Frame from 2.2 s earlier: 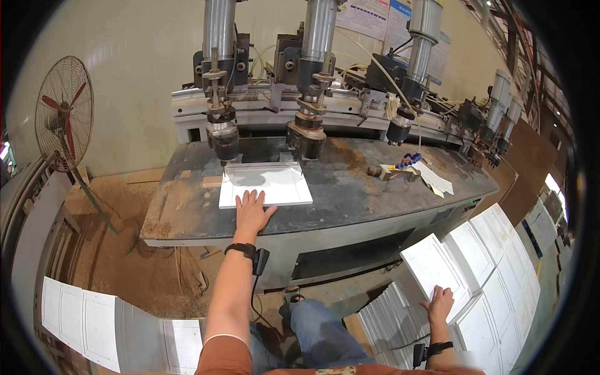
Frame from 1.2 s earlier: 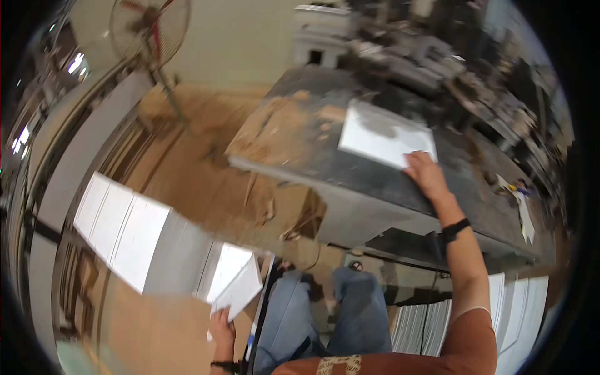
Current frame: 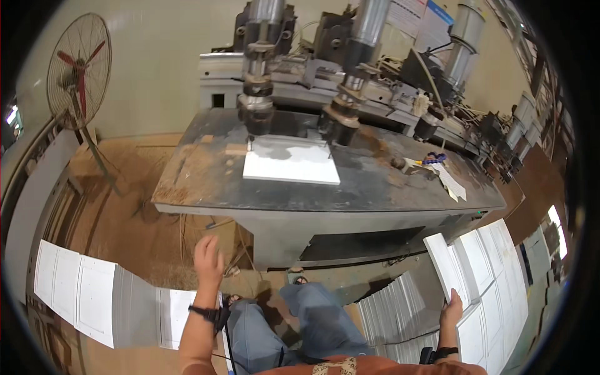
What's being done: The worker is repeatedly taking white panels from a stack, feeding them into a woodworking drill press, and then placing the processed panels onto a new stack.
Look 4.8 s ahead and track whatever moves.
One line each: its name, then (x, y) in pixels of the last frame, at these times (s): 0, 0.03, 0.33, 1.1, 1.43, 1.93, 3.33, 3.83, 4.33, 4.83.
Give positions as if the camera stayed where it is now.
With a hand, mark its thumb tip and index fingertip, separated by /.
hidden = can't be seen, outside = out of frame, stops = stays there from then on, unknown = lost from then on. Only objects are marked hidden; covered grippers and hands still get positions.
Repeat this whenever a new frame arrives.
white cabinet panel: (291, 162) (291, 162) (291, 161) (194, 319) (175, 317) (179, 313) (179, 313) (179, 313) (179, 313) hidden
white cabinet panel: (445, 270) (445, 270) (412, 234) (293, 159) (305, 156) (310, 157) (290, 166) (256, 287) (183, 321) (176, 314)
white cabinet panel: hidden hidden hidden hidden hidden (456, 272) (434, 257) (308, 176) (287, 160) (291, 162)
left hand: (219, 255)/(214, 243) (228, 240)/(225, 227) (299, 186)/(280, 167) (196, 354)/(191, 340) (189, 334)/(179, 322) (209, 333)/(181, 325) (298, 190)/(283, 175) (224, 322)/(229, 307) (189, 349)/(183, 335) (195, 328)/(183, 319)
right hand: (448, 305)/(453, 291) (449, 305)/(455, 291) (439, 280)/(441, 267) (325, 183)/(324, 170) (341, 184)/(339, 167) (446, 297)/(462, 279) (444, 296)/(448, 282) (331, 203)/(327, 187) (317, 182)/(315, 164) (446, 275)/(457, 260)

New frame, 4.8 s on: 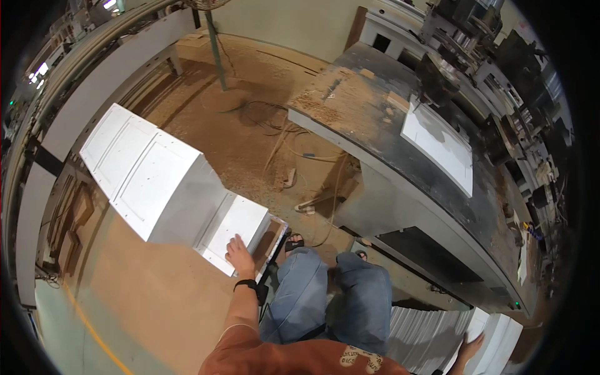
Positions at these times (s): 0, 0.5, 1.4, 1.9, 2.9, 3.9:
white cabinet panel: (439, 146) (439, 146) (326, 251) (234, 231) (252, 246) (252, 246)
white cabinet panel: (476, 328) (465, 337) (444, 161) (437, 141) (437, 146) (408, 131)
white cabinet panel: hidden hidden hidden hidden (456, 334) (446, 168)
left hand: (242, 248)/(236, 234) (298, 205)/(298, 188) (273, 260)/(290, 253) (224, 255)/(227, 238) (309, 198)/(308, 182) (437, 199)/(443, 166)
right hand: (468, 337)/(483, 331) (437, 362)/(452, 355) (449, 199)/(454, 184) (452, 179)/(457, 165) (433, 364)/(447, 355) (489, 225)/(492, 212)

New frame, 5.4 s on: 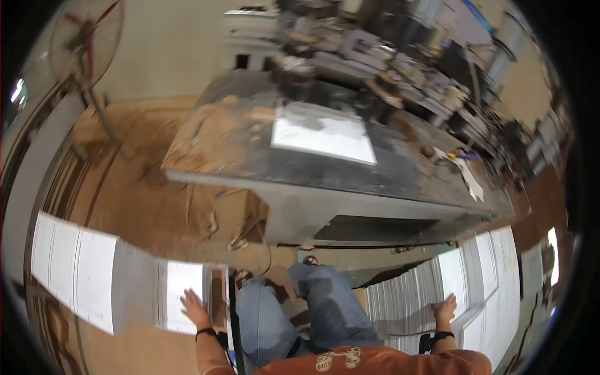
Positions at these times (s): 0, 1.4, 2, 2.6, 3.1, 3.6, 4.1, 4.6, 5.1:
white cabinet panel: (322, 135) (203, 296) (181, 294) (181, 294) (181, 294) (181, 294) hidden hidden hidden
white cabinet panel: (453, 279) (321, 131) (322, 134) (322, 134) (311, 161) (223, 290) (178, 299) stops
white cabinet panel: hidden hidden hidden (443, 281) (399, 186) (324, 132) stops
white cabinet panel: hidden hidden hidden hidden hidden hidden hidden (448, 283) (456, 238)
left hand: (207, 306)/(189, 290) (204, 333)/(198, 318) (199, 308)/(186, 292) (247, 228)/(241, 214) (323, 199)/(320, 178) (205, 326)/(207, 310) (197, 312)/(187, 295) (208, 296)/(188, 283) (331, 158)/(312, 138)
right hand: (434, 307)/(451, 296) (344, 161)/(340, 146) (416, 223)/(417, 209) (429, 313)/(438, 297) (426, 224)/(422, 210) (344, 160)/(342, 145) (375, 189)/(375, 171) (432, 314)/(448, 302) (449, 289)/(456, 273)

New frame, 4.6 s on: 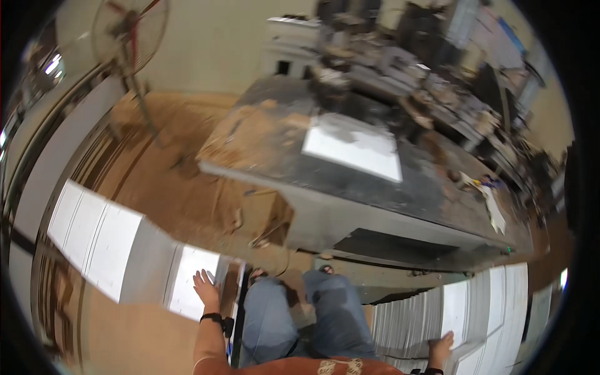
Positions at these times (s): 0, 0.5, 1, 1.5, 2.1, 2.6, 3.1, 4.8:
white cabinet panel: (352, 148) (353, 147) (292, 253) (194, 283) (194, 281) (194, 281) (194, 281) hidden
white cabinet panel: (455, 313) (470, 267) (373, 169) (351, 140) (353, 148) (353, 148) (318, 226) (189, 275)
white cabinet panel: hidden hidden hidden hidden (454, 310) (455, 297) (396, 191) (358, 147)
left hand: (219, 286)/(203, 270) (359, 171)/(344, 149) (255, 282)/(270, 269) (199, 311)/(193, 295) (213, 300)/(197, 284) (352, 172)/(350, 152) (292, 252)/(305, 239) (346, 173)/(346, 154)
right hand: (433, 342)/(451, 332) (454, 318)/(463, 304) (395, 202)/(395, 186) (378, 175)/(381, 158) (438, 311)/(457, 301) (443, 327)/(455, 315) (414, 219)/(412, 206) (444, 325)/(455, 309)

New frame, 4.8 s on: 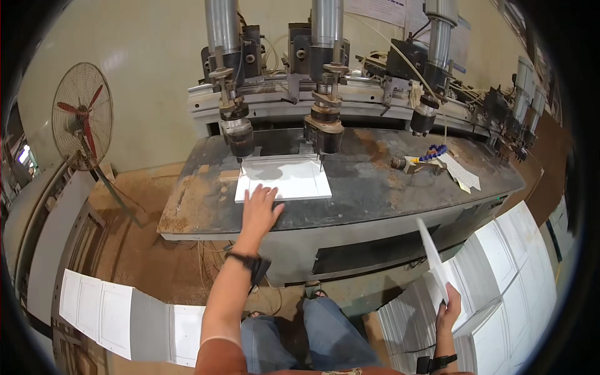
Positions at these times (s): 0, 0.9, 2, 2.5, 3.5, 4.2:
white cabinet panel: (283, 180) (202, 344) (187, 334) (187, 334) hidden hidden
white cabinet panel: (434, 262) (280, 177) (282, 181) (276, 211) (188, 335) (179, 325)
white cabinet panel: hidden hidden (443, 294) (363, 217) (284, 180) (284, 180)
left hand: (281, 207)/(275, 191) (206, 374)/(200, 361) (233, 269)/(226, 257) (284, 242)/(281, 224) (204, 346)/(192, 331) (246, 249)/(240, 232)
right hand: (444, 306)/(448, 287) (305, 197)/(303, 183) (435, 319)/(445, 300) (401, 241)/(388, 227) (329, 225)/(321, 206) (429, 322)/(439, 304)

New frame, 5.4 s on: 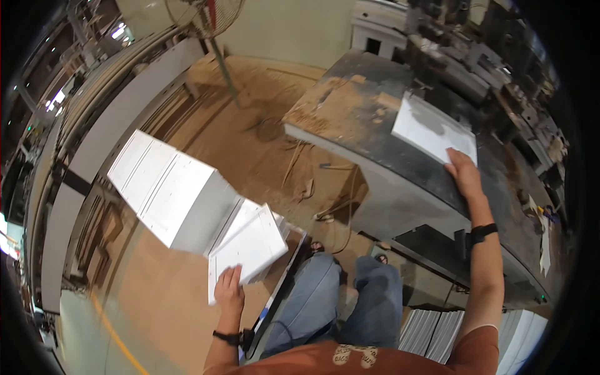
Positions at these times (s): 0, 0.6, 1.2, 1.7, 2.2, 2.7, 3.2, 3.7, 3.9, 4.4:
white cabinet panel: (247, 251) (250, 235) (250, 235) (250, 235) (250, 235) (250, 235) hidden hidden hidden hidden
white cabinet panel: (435, 132) (437, 138) (437, 138) (437, 167) (324, 249) (253, 252) (242, 236) stops
white cabinet panel: hidden hidden (463, 341) (537, 272) (447, 157) (435, 135) (435, 137) (435, 137) (435, 137) (428, 129)
white cabinet panel: hidden hidden hidden hidden hidden hidden hidden (460, 339) (466, 334) (484, 214)
left hand: (236, 283)/(239, 267) (266, 259)/(251, 242) (440, 165)/(443, 146) (410, 191)/(417, 175) (282, 273)/(293, 263) (237, 283)/(241, 268) (252, 253)/(246, 236) (262, 259)/(252, 235) (259, 257)/(250, 232) (432, 164)/(429, 146)
right hand: (447, 167)/(451, 151) (482, 303)/(498, 298) (444, 342)/(454, 337) (501, 317)/(518, 305) (446, 193)/(459, 172) (450, 170)/(459, 161) (482, 281)/(485, 275) (437, 353)/(451, 348) (442, 354)/(456, 347) (500, 262)/(504, 245)

